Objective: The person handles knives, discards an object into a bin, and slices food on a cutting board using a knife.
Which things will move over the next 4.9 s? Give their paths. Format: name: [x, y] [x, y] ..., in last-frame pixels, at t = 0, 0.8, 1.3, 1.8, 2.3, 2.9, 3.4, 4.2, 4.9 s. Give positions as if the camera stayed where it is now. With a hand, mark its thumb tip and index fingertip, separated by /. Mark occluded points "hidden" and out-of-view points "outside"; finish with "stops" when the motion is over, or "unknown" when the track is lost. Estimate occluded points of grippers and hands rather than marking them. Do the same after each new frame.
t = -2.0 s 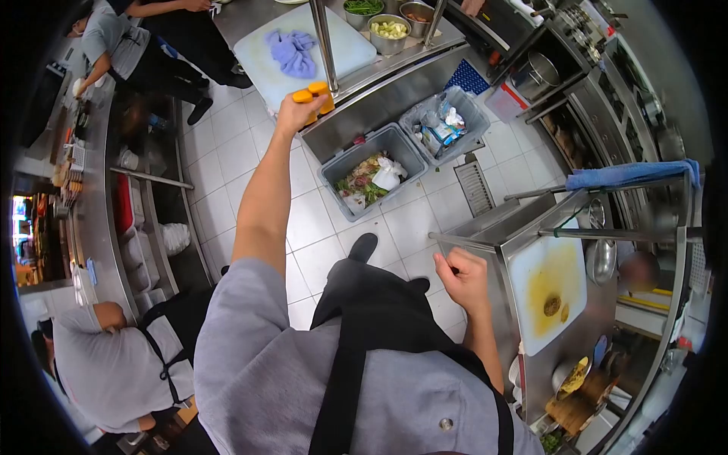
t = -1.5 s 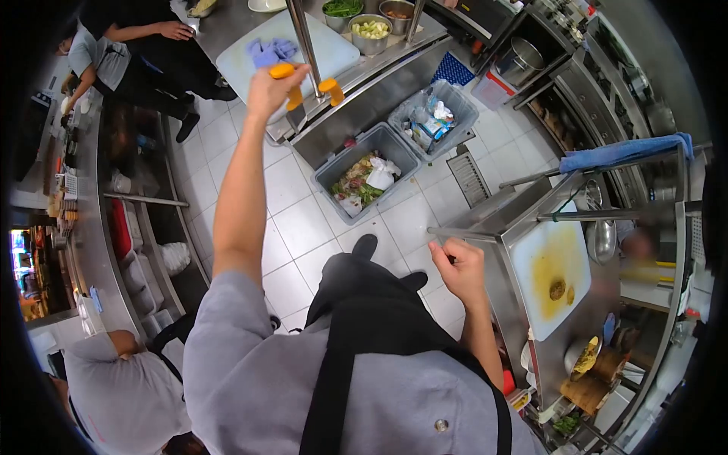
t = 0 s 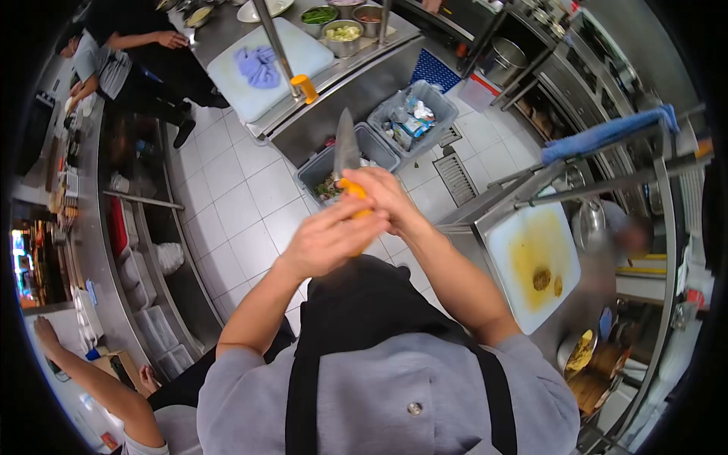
large yellow-handled chef's knife: [350, 173] outside [499, 56] [514, 82] [438, 156] [421, 289] [488, 311] [454, 257] [430, 240]
yellow-handled kitchen knife: [306, 91] [260, 82] [262, 73] [266, 77] [277, 92] [289, 109] stops
left hand: [366, 235]/[382, 222] [231, 59]/[235, 43] [245, 48]/[250, 35] [256, 57]/[260, 45] [284, 91]/[278, 79] [407, 266]/[408, 276] [495, 317]/[487, 321] [455, 271]/[462, 252] [421, 241]/[424, 227]
right hand: [351, 164]/[344, 181] outside [578, 109]/[584, 99] [585, 143]/[594, 136] [461, 181]/[460, 179] [455, 320]/[437, 323] [488, 345]/[496, 337] [459, 309]/[467, 305] [427, 286]/[434, 283]

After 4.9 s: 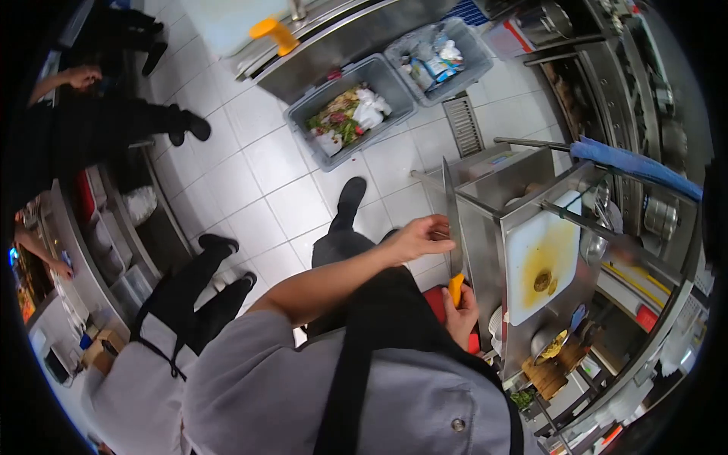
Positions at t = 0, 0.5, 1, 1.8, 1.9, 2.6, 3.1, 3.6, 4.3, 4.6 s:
large yellow-handled chef's knife: [454, 237] [457, 241] [454, 250] [452, 304] [445, 308] [418, 339] [506, 372] [515, 347] [533, 312] [533, 307]
small red object: [359, 131] [361, 127] [362, 123] [193, 285] [160, 305] [249, 258] [468, 386] hidden hidden hidden
left hand: [448, 245]/[451, 223] [364, 127]/[359, 120] [371, 118]/[364, 109] [175, 312]/[182, 299] [152, 328]/[156, 316] [225, 270]/[232, 259] [486, 436]/[455, 438] [536, 299]/[549, 288] [544, 291]/[552, 289] [543, 289]/[550, 287]
right hand: [444, 291]/[450, 286] [434, 277]/[441, 276] [435, 286]/[440, 284] [439, 324]/[439, 327] [432, 325]/[430, 328] [409, 345]/[407, 351] [481, 385]/[472, 376] [495, 363]/[493, 357] [514, 332]/[518, 330] [511, 332]/[516, 327]

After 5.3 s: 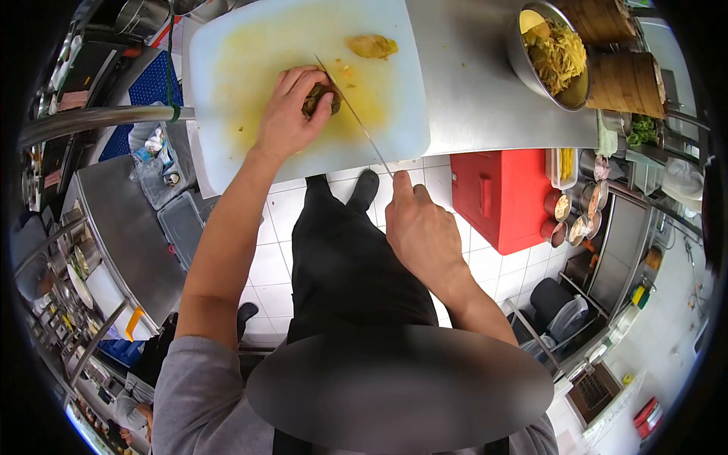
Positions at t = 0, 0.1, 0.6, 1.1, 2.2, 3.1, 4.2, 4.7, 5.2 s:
large yellow-handled chef's knife: [365, 132] [365, 133] [333, 79] [349, 103] [376, 74] [358, 119] [347, 105] [385, 75] [378, 93]
left hand: [326, 97]/[325, 79] [327, 97]/[324, 79] [328, 97]/[326, 80] [329, 96]/[326, 81] [355, 66]/[361, 50] [323, 93]/[321, 80] [327, 94]/[326, 83] [334, 64]/[339, 45] [365, 75]/[358, 53]

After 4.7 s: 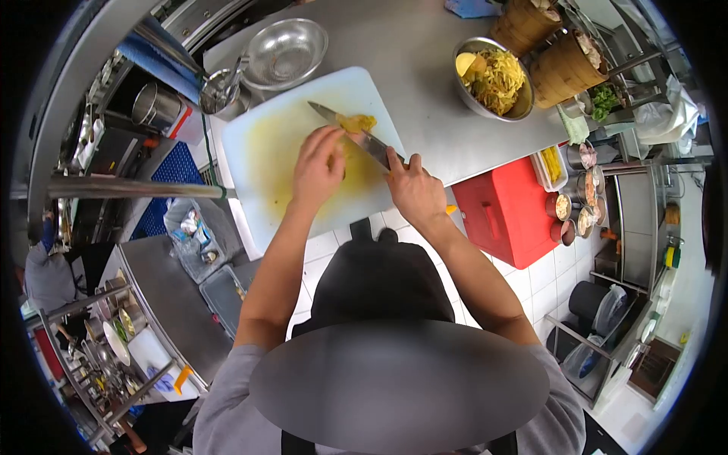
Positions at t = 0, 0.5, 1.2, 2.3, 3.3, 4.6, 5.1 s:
large yellow-handled chef's knife: [370, 144] [369, 157] [371, 171] [359, 186] [366, 182] [356, 169] [357, 185]
left hand: [335, 145]/[335, 131] [357, 147]/[349, 132] [326, 175]/[318, 164] [331, 170]/[325, 159] stops
right hand: [390, 176]/[395, 150] [389, 188]/[385, 161] [407, 211]/[405, 197] [393, 230]/[395, 216] [400, 220]/[403, 205] [389, 212]/[392, 194] [392, 230]/[394, 214]

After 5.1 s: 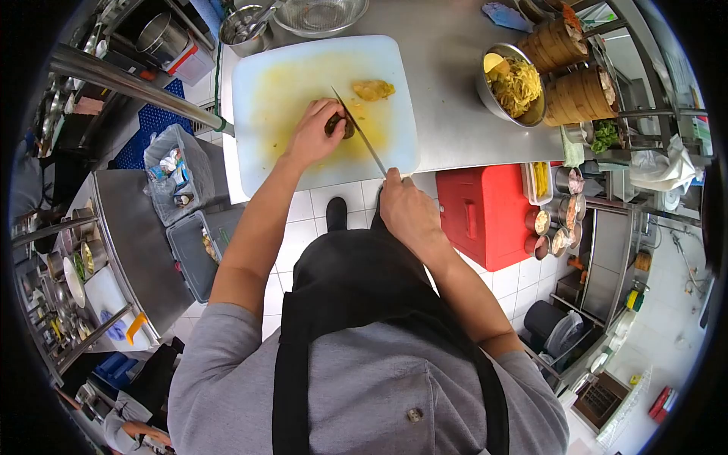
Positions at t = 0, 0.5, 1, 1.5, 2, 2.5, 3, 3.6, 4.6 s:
large yellow-handled chef's knife: [367, 143] [371, 151] [378, 142] [392, 119] [377, 125] [365, 139] [345, 113] [358, 129] [371, 137]
left hand: [341, 124]/[340, 113] [342, 123]/[340, 114] [339, 120]/[337, 114] [360, 112]/[362, 93] [327, 97]/[328, 86] [341, 126]/[339, 114] [339, 125]/[337, 113] [341, 125]/[338, 115] [336, 97]/[338, 85]
right hand: [393, 196]/[397, 181] [393, 197]/[397, 185] [399, 182]/[407, 177] [407, 152]/[411, 125] [403, 170]/[406, 151] [394, 189]/[399, 177] [371, 160]/[374, 147] [383, 171]/[389, 159] [388, 172]/[395, 150]

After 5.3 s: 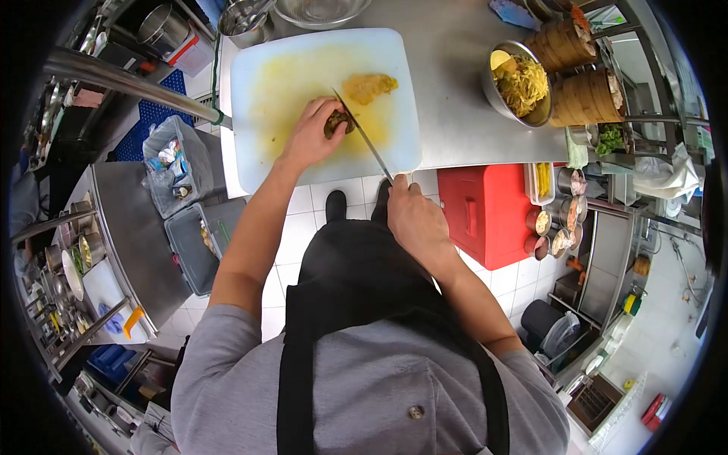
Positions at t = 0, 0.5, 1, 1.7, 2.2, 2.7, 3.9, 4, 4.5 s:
large yellow-handled chef's knife: [371, 148] [365, 139] [372, 132] [382, 130] [373, 133] [370, 148] [368, 150] [367, 147] [354, 127]
left hand: [342, 126]/[339, 109] [342, 125]/[340, 111] [338, 122]/[335, 105] [359, 112]/[352, 93] [337, 127]/[333, 111] [339, 126]/[337, 110] [337, 124]/[333, 111] [337, 123]/[333, 109] [343, 139]/[331, 117]
right hand: [400, 202]/[404, 189] [392, 187]/[395, 175] [393, 173]/[405, 160] [392, 164]/[401, 137] [397, 174]/[404, 167] [393, 193]/[402, 186] [389, 195]/[399, 190] [385, 189]/[395, 183] [370, 164]/[379, 157]

